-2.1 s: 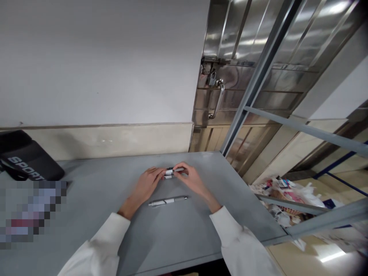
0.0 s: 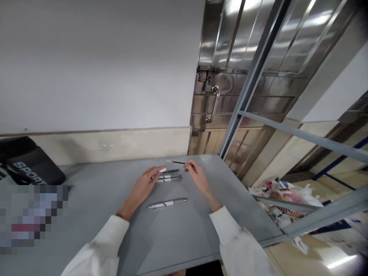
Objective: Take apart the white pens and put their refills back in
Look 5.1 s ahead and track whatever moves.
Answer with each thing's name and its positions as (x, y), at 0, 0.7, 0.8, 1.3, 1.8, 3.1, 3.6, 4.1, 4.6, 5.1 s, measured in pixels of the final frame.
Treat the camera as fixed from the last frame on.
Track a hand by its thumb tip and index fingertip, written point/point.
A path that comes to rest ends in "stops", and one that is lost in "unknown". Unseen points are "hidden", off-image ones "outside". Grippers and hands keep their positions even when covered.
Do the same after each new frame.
left hand: (160, 172)/(166, 168) (159, 173)/(164, 171) (160, 173)/(164, 170) (161, 175)/(164, 171) (161, 175)/(165, 172) (157, 171)/(160, 167) stops

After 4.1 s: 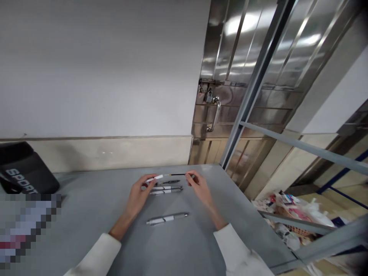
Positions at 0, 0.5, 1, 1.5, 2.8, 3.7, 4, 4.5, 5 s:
white pen: (155, 178) (158, 179) (158, 179) (162, 185) (166, 184) (166, 189) stops
left hand: (156, 180)/(159, 176) (157, 180)/(160, 177) (158, 180)/(161, 177) (164, 186)/(166, 182) (165, 186)/(168, 183) (167, 190)/(169, 187) stops
right hand: (187, 174)/(186, 177) (191, 171)/(189, 183) (188, 173)/(188, 184) (180, 180)/(178, 183) (179, 181)/(178, 180) (179, 182)/(176, 184) stops

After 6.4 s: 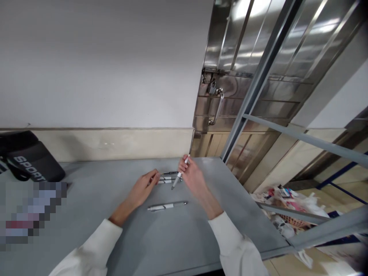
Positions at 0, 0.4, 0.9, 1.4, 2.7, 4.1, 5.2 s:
white pen: (180, 173) (188, 175) (187, 175) (189, 173) (189, 173) (166, 176) (167, 173)
left hand: (160, 175)/(158, 184) (155, 179)/(151, 186) (154, 185)/(147, 188) (155, 186)/(148, 188) (155, 186)/(149, 188) (158, 175)/(158, 177) (155, 173)/(155, 176)
right hand: (188, 156)/(187, 160) (199, 159)/(200, 163) (199, 159)/(199, 162) (200, 159)/(200, 162) (201, 159)/(201, 161) (178, 172)/(175, 175) (183, 167)/(181, 170)

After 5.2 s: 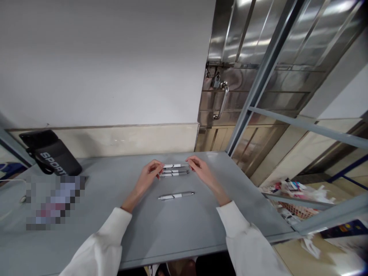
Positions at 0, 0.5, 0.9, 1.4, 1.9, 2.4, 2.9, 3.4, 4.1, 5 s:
white pen: (175, 166) (173, 170) (174, 188) (176, 192) stops
white pen: (174, 175) (174, 175) (174, 175) (174, 175) (174, 174) (173, 177) (174, 168) stops
left hand: (164, 165)/(163, 168) (163, 171)/(163, 172) (163, 188)/(165, 189) (160, 179)/(161, 183) (160, 176)/(163, 176) (161, 178)/(161, 179) (171, 170)/(171, 165) (171, 168)/(173, 172) (170, 166)/(172, 173) (176, 170)/(178, 168)
right hand: (189, 160)/(187, 163) (186, 170)/(184, 172) (187, 188)/(185, 188) (188, 174)/(186, 178) (190, 172)/(188, 172) (186, 176)/(186, 176) (187, 166)/(186, 169) (186, 166)/(184, 172) (184, 167)/(181, 170) (184, 167)/(182, 167)

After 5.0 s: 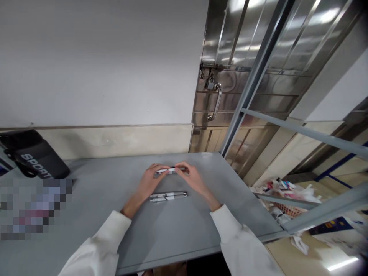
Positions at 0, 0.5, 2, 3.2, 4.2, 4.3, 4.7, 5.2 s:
white pen: (170, 170) (171, 171) (163, 168) (164, 170) (163, 170) (163, 170) (163, 169) (162, 167)
black pen refill: hidden hidden (176, 166) (179, 158) (180, 157) (180, 158) (184, 158) (184, 157)
right hand: (177, 169)/(175, 169) (176, 171)/(175, 169) (187, 162)/(184, 165) (190, 159)/(189, 159) (192, 158)/(190, 159) (192, 158)/(190, 160) (198, 155)/(194, 166) (196, 156)/(193, 164)

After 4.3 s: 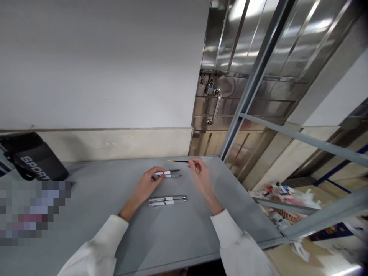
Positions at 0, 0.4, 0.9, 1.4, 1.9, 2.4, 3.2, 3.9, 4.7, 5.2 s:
black pen refill: (180, 161) (183, 162) (183, 161) (179, 163) (176, 170) (175, 170) (175, 169) hidden hidden hidden
right hand: (192, 162)/(189, 163) (197, 159)/(194, 170) (196, 159)/(193, 167) (189, 163)/(187, 163) (183, 168)/(181, 170) (186, 165)/(180, 170) (185, 165)/(184, 165) (179, 172)/(178, 171) (182, 169)/(177, 172) (182, 168)/(177, 172)

